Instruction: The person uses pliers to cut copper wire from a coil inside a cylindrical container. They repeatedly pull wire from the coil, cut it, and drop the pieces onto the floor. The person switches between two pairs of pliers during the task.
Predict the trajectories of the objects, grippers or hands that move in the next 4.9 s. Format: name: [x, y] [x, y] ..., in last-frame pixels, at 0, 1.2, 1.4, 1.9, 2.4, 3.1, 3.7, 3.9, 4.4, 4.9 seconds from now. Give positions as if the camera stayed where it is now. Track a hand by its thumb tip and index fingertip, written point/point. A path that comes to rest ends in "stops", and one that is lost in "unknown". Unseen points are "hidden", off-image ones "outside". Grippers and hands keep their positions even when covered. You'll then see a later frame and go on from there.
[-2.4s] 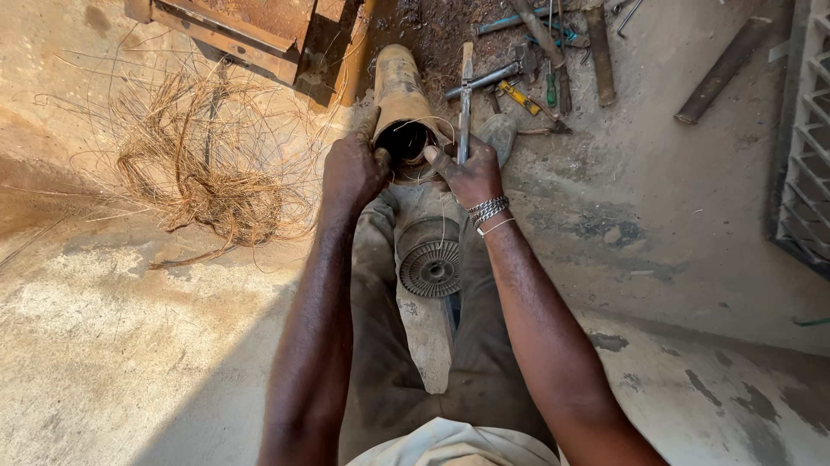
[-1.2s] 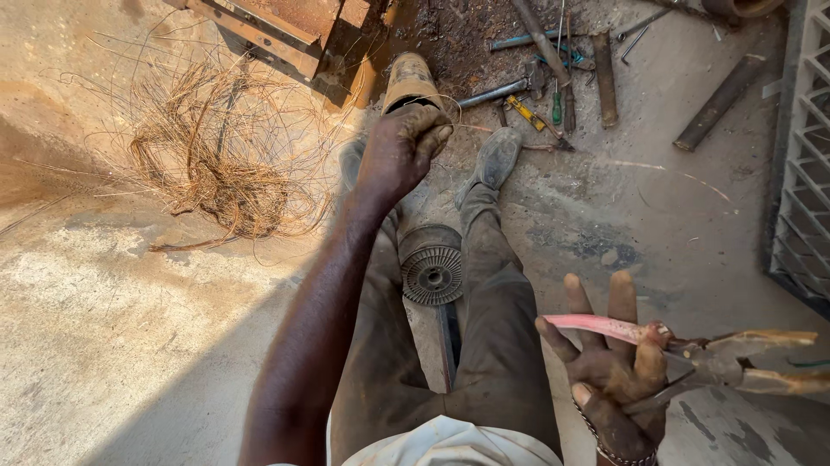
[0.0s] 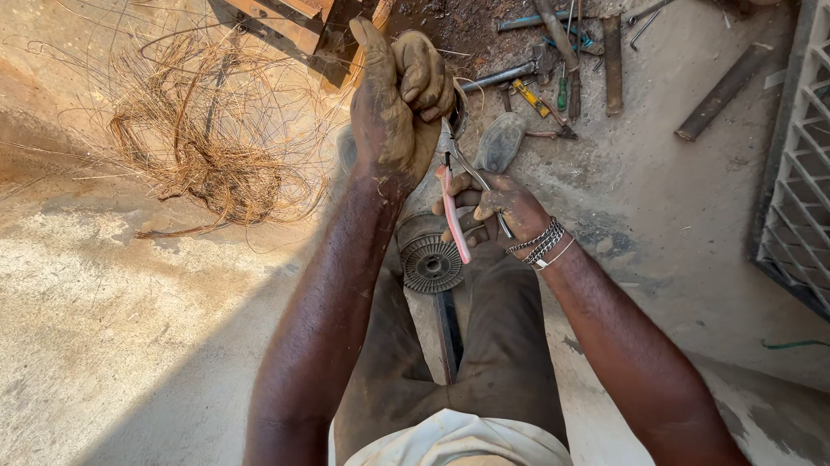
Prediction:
pliers with one pink handle: [451, 162] [427, 262] [467, 261] [450, 192] [419, 169] [437, 151] [449, 150] [444, 147] [438, 146] [447, 144]
tan cylindrical metal casing: hidden [417, 87] [417, 87] [387, 88] [386, 86] [385, 87] [393, 82] [388, 81] [368, 83] [393, 82]
left hand: [354, 36]/[406, 93] [90, 264]/[155, 297] [232, 258]/[199, 268] [393, 136]/[388, 127] [402, 135]/[403, 121] [405, 125]/[412, 107] [410, 131]/[417, 114] [407, 133]/[412, 112] [388, 98]/[377, 87] [383, 73]/[376, 73]
right hand: [482, 210]/[450, 186] [449, 316]/[422, 271] [477, 317]/[453, 270] [487, 256]/[451, 213] [436, 179]/[430, 177] [467, 187]/[455, 163] [472, 190]/[457, 172] [469, 182]/[459, 172] [459, 194]/[459, 162] [457, 197]/[467, 196]

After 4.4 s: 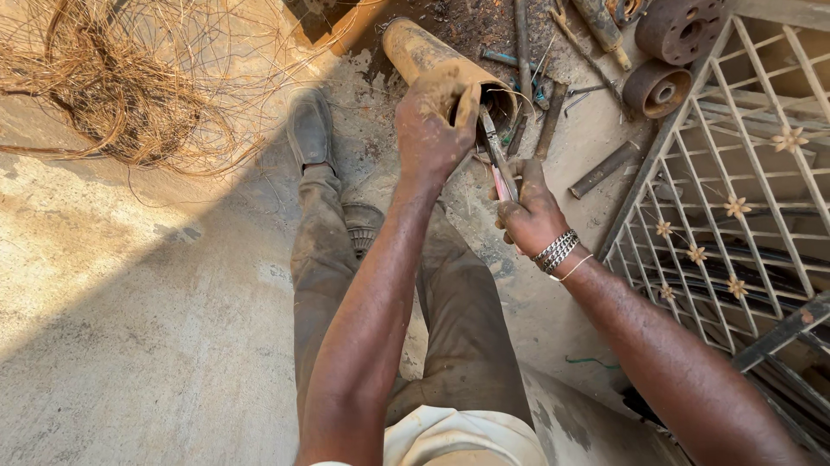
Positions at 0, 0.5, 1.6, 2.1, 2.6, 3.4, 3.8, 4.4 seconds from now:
pliers with one pink handle: [495, 155] [469, 152] [465, 179] [469, 192] [488, 173] [498, 154] [467, 166] [445, 184]
tan cylindrical metal casing: [444, 67] [451, 75] [475, 102] [483, 86] [462, 82] [461, 76] [455, 103] [463, 113]
bundle of copper wire strands: hidden hidden [605, 170] [605, 170] [539, 123] [506, 121] [465, 144] [479, 154]
left hand: [480, 94]/[473, 79] [464, 65]/[449, 60] [457, 96]/[457, 78] [509, 92]/[481, 80] [468, 122]/[462, 107] [473, 136]/[473, 118] [480, 48]/[461, 50] [487, 65]/[476, 44]
right hand: [506, 205]/[507, 175] [467, 203]/[468, 204] [471, 208]/[478, 190] [471, 234]/[458, 194] [515, 234]/[477, 188] [520, 206]/[486, 180] [465, 213]/[456, 212] [435, 182]/[434, 174]

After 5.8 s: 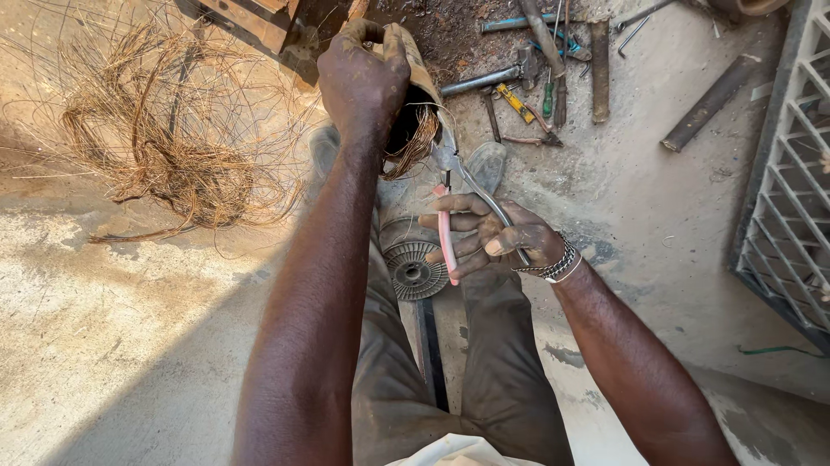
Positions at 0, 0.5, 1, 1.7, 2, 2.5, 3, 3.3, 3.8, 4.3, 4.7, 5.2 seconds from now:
pliers with one pink handle: [451, 175] [453, 158] [457, 165] [461, 177] [472, 168] [457, 142] [452, 150] [452, 170] [467, 132] [447, 158] [465, 137] [460, 146]
tan cylindrical metal casing: [418, 97] [414, 99] [418, 102] [420, 86] [421, 72] [407, 74] [406, 73] [411, 66] [433, 58] [444, 69] stops
bundle of copper wire strands: [415, 140] [409, 145] [420, 155] [431, 152] [450, 120] [420, 111] [419, 123] [438, 95] [443, 90] [432, 144] [457, 99] [448, 148]
left hand: [393, 29]/[382, 37] [396, 37]/[386, 44] [393, 50]/[386, 42] [420, 16]/[399, 31] [461, 139]/[427, 105] [426, 122]/[405, 145] [405, 142]/[384, 163] [428, 130]/[409, 93] [447, 106]/[438, 108] [447, 157]/[445, 135] [472, 116]/[442, 118] [477, 178]/[468, 194]
right hand: [498, 246]/[439, 196] [503, 195]/[460, 197] [458, 203]/[451, 199] [469, 212]/[455, 199] [497, 226]/[455, 192] [472, 186]/[453, 164] [443, 175]/[442, 159] [460, 220]/[442, 175] [486, 183]/[465, 155] [447, 162]/[445, 153] [492, 193]/[454, 162] [466, 160]/[467, 146]

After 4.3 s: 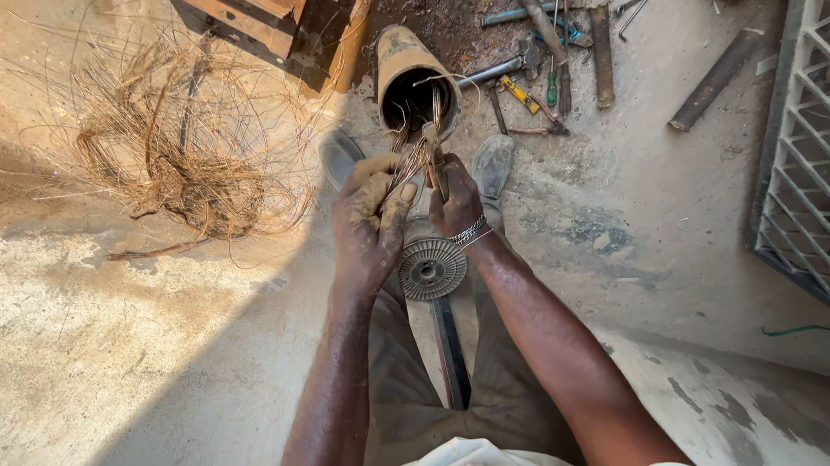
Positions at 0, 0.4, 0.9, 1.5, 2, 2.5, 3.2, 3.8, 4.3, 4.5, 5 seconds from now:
pliers with one pink handle: [436, 166] [445, 148] [442, 157] [511, 189] [460, 167] [478, 166] [449, 179] [467, 161] [457, 159] [450, 152] [465, 171]
tan cylindrical metal casing: [414, 83] [414, 83] [414, 83] [414, 83] hidden hidden [423, 107] [412, 81] [416, 99] [417, 104] [428, 95]
bundle of copper wire strands: [412, 158] [436, 116] [452, 157] [442, 100] hidden hidden [475, 62] [486, 78] [472, 94] [450, 119] [486, 114]
left hand: [420, 176]/[418, 153] [444, 131]/[416, 135] [441, 201]/[438, 215] outside [439, 20]/[453, 45] [472, 29]/[465, 51] [398, 49]/[413, 78] [371, 43]/[404, 70] [373, 52]/[395, 68] [379, 53]/[394, 63] [377, 47]/[401, 77]
right hand: [436, 171]/[433, 161] [475, 204]/[438, 174] [449, 170]/[450, 156] [517, 262]/[495, 206] [447, 246]/[455, 178] [460, 240]/[464, 180] [490, 218]/[483, 178] [493, 223]/[481, 177] [489, 195]/[479, 166] [497, 192]/[482, 166] [486, 177]/[480, 166]

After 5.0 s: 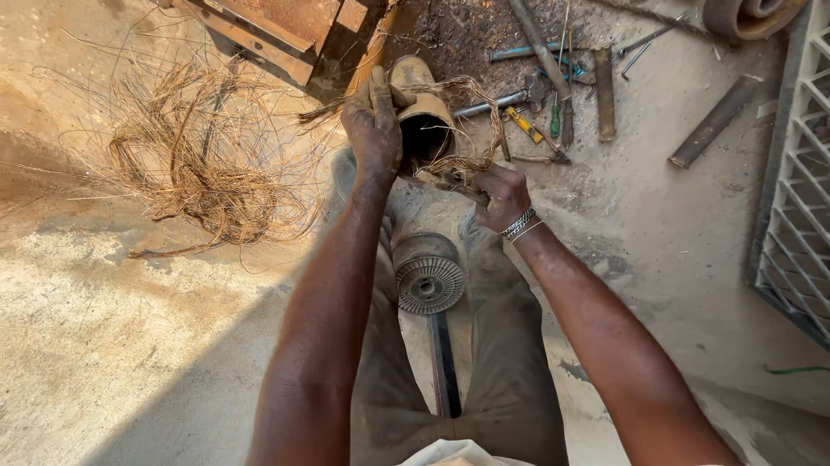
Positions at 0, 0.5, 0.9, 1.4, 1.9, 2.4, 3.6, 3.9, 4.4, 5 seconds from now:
pliers with one pink handle: [456, 184] [442, 166] [433, 161] [451, 184] [468, 187] [480, 241] [459, 176] [480, 192] [452, 169] [452, 168]
tan cylindrical metal casing: [420, 111] [406, 108] [407, 114] [412, 108] [416, 110] [423, 118] [421, 118] [432, 126] [421, 119] [421, 115]
bundle of copper wire strands: [469, 129] [446, 124] [421, 114] [446, 148] [463, 140] [463, 140] [465, 125] [503, 162] [480, 138] [471, 130]
left hand: [375, 68]/[397, 95] [353, 63]/[383, 89] [358, 64]/[385, 91] [380, 59]/[388, 81] [375, 51]/[380, 68] [387, 53]/[384, 62] [387, 50]/[386, 59] [394, 49]/[392, 56] [378, 50]/[379, 48] [377, 52]/[377, 44]
right hand: [476, 190]/[471, 179] [474, 209]/[466, 180] [473, 205]/[461, 174] [471, 194]/[470, 184] [494, 253]/[483, 203] [508, 311]/[500, 263] [486, 211]/[479, 185] [486, 184]/[470, 175] [480, 219]/[472, 187] [490, 202]/[472, 181]

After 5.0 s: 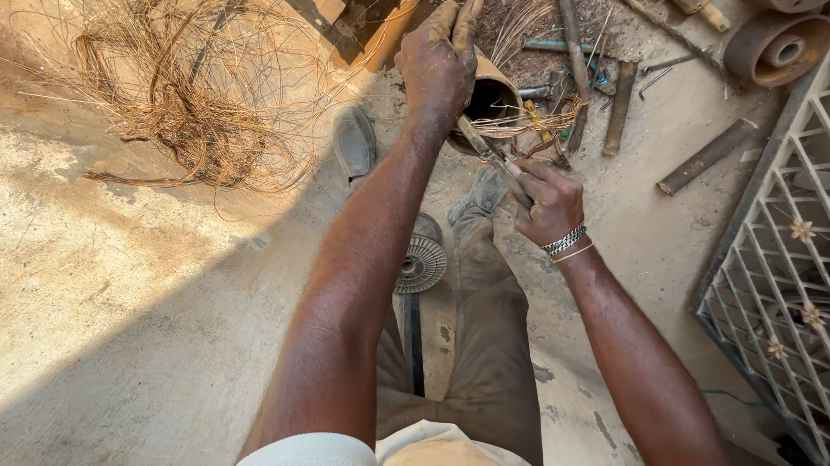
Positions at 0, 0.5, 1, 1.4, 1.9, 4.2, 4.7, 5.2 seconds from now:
pliers with one pink handle: [495, 158] [504, 205] [556, 401] [567, 424] [182, 313] [531, 154] [545, 126] [558, 108]
tan cylindrical metal casing: [485, 96] [487, 98] [525, 79] [482, 84] [482, 84] hidden [491, 103] [492, 105]
bundle of copper wire strands: [525, 124] [504, 159] [507, 320] [497, 299] outside hidden hidden hidden
left hand: [470, 14]/[468, 6] [481, 15]/outside [521, 20]/[509, 30] [488, 204]/[556, 181] [8, 281]/[115, 275] unknown
right hand: [525, 201]/[514, 177] [494, 241]/[493, 252] outside/[546, 440] outside [291, 381]/[191, 335] [539, 109]/[539, 110] [548, 111]/[536, 107] [572, 63]/[556, 73]

